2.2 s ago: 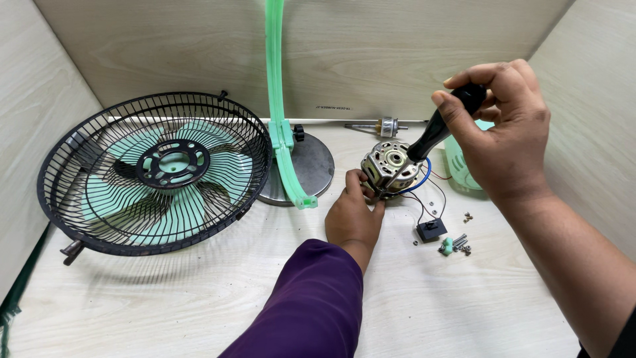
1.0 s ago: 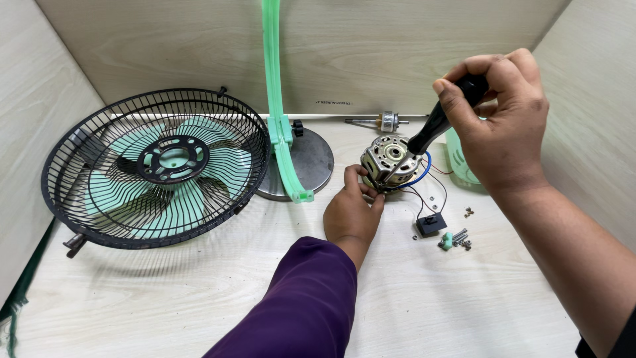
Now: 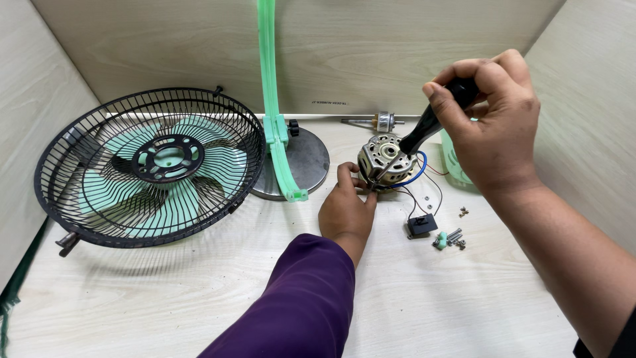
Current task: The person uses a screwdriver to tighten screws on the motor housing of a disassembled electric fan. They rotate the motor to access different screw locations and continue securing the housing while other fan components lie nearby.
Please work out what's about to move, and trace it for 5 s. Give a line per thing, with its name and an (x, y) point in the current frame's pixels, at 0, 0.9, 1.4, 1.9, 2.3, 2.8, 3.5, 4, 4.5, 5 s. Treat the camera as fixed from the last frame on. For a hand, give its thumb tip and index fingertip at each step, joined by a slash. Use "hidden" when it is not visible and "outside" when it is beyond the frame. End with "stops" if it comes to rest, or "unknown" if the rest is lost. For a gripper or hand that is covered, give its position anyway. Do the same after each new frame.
black-handled screwdriver: (423, 129) (416, 127) (415, 127) (409, 125) (406, 121) stops
right hand: (427, 84)/(439, 91) (412, 85)/(426, 85) (448, 71)/(430, 59) (444, 74)/(429, 60) (426, 79)/(428, 70) (427, 78)/(424, 62) stops

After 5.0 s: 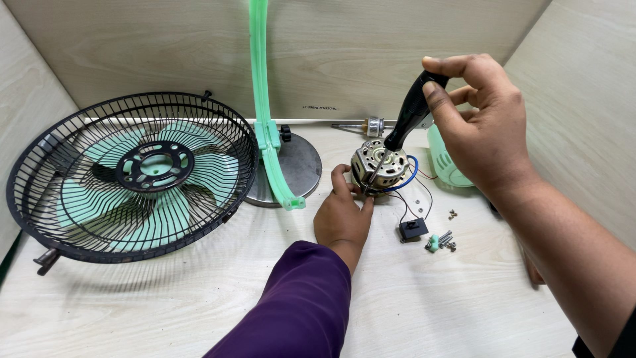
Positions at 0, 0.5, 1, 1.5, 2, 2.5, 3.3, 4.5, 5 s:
left hand: (368, 200)/(345, 170) (364, 197)/(348, 172) (367, 198)/(353, 177) (369, 198)/(362, 192) (369, 198)/(365, 196) (379, 196)/(363, 184) stops
right hand: (427, 87)/(426, 72) (426, 85)/(430, 71) (407, 83)/(424, 77) (411, 76)/(421, 78) (402, 87)/(413, 75) (422, 83)/(414, 67) (434, 85)/(440, 72) (420, 80)/(417, 78) (431, 82)/(425, 69)

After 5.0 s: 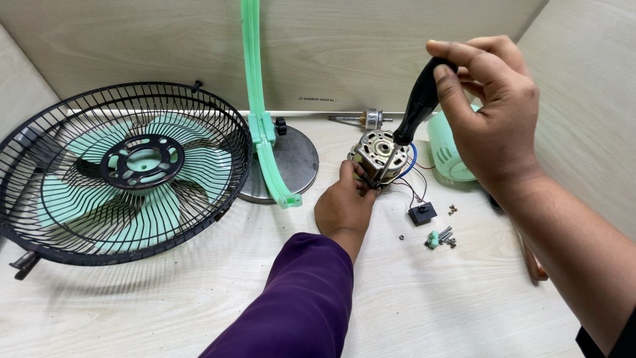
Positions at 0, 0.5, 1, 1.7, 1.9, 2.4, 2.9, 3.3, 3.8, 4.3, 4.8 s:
black-handled screwdriver: (412, 118) (415, 115) (414, 112) (413, 113) (416, 114) (418, 114) (437, 119) (481, 144) (384, 225) (363, 221) (357, 218)
left hand: (374, 191)/(359, 177) (374, 190)/(359, 175) (374, 191)/(359, 174) (372, 190)/(359, 173) (373, 190)/(359, 173) (371, 189)/(360, 175) (369, 194)/(359, 174) (369, 210)/(362, 180) (365, 194)/(347, 183) (382, 231)/(363, 196) (385, 234)/(353, 193)
right hand: (439, 68)/(433, 54) (440, 71)/(439, 61) (447, 68)/(437, 59) (444, 72)/(435, 56) (443, 69)/(438, 53) (450, 75)/(442, 60) (451, 98)/(462, 71) (479, 148)/(534, 115) (378, 247)/(405, 249) (374, 262)/(382, 239) (377, 256)/(378, 232)

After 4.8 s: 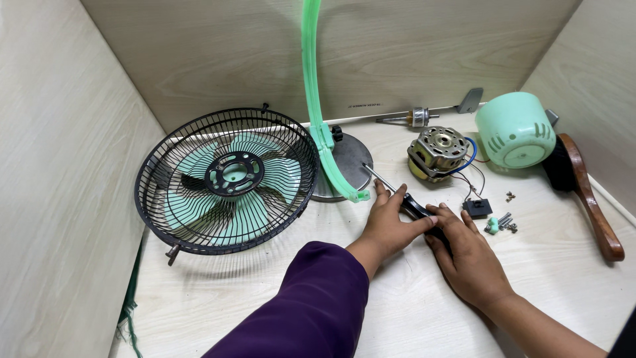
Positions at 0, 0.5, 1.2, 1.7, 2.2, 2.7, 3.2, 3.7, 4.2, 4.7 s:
black-handled screwdriver: (407, 203) (427, 213) (444, 210) stops
metal fan motor with wires: (438, 154) (438, 154) (438, 154) (438, 154) (443, 149) (445, 147) (446, 146) (446, 146) (444, 141) (442, 143)
long metal screw: hidden hidden hidden hidden (489, 154) (468, 159) (466, 161) (465, 160) hidden hidden
left hand: (436, 219)/(403, 185) (453, 229)/(409, 187) (460, 220)/(415, 181) (457, 210)/(415, 188) (472, 201)/(473, 150) (459, 193)/(457, 153) (458, 191)/(458, 151) (455, 192)/(459, 150) (448, 182)/(455, 149) (450, 171)/(452, 145)
right hand: (430, 238)/(429, 217) (478, 232)/(481, 208) (509, 231)/(500, 217) (500, 222)/(494, 211) (498, 153)/(500, 143) (476, 160)/(479, 152) (477, 163)/(477, 159) (472, 164)/(472, 159) (479, 193)/(462, 169) (477, 171)/(477, 160)

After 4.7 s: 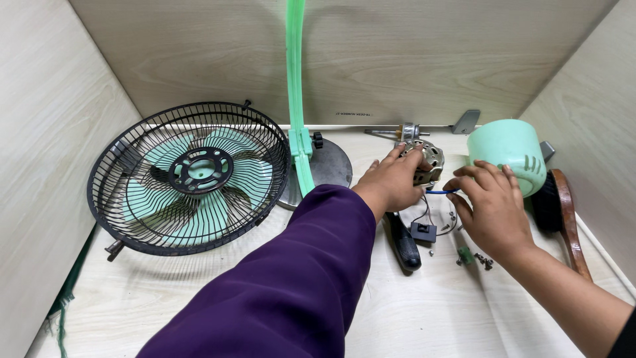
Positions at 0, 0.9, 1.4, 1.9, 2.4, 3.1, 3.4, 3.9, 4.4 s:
black-handled screwdriver: (397, 230) (397, 230) (397, 230) (397, 230) (397, 230) (397, 230) (397, 230) (375, 197) (361, 223)
left hand: (422, 194)/(428, 166) (415, 205)/(436, 167) (400, 190)/(429, 169) (406, 178)/(427, 173) (423, 216)/(427, 221) (404, 204)/(407, 204) (437, 194)/(423, 195) (372, 178)/(373, 177) (349, 186)/(350, 183)
right hand: (448, 196)/(450, 185) (395, 256)/(414, 217) (450, 207)/(441, 205) (448, 226)/(437, 210) (459, 223)/(454, 210) (434, 203)/(434, 185) (428, 200)/(434, 177) (396, 212)/(391, 206) (375, 273)/(363, 235)

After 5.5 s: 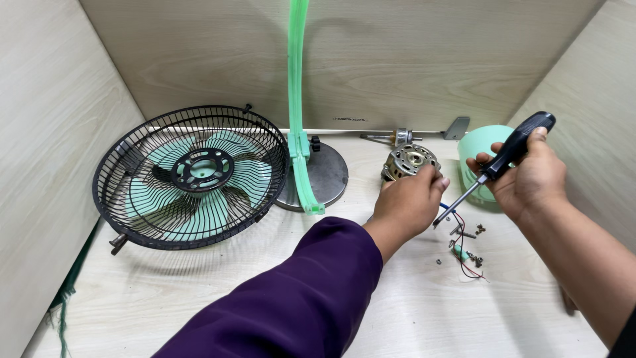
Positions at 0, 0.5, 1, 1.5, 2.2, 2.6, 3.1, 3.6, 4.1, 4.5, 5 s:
black-handled screwdriver: (497, 167) (481, 193) (431, 163) (428, 162) (429, 159) (429, 158) (428, 161) (456, 155) (434, 114) (418, 120) (412, 124)
left hand: (447, 180)/(438, 185) (399, 208)/(392, 209) (388, 194)/(393, 200) (422, 220)/(426, 219) (393, 201)/(387, 199) (392, 198)/(385, 200) (394, 197)/(385, 198) (389, 194)/(384, 196) stops
right hand: (547, 131)/(510, 141) (481, 147)/(469, 133) (426, 192)/(415, 160) (422, 188)/(416, 169) (419, 189)/(418, 169) (419, 188)/(417, 168) (420, 189)/(418, 170) (454, 123)/(470, 105) (449, 98)/(481, 66) (429, 112)/(454, 75) (423, 116)/(445, 80)

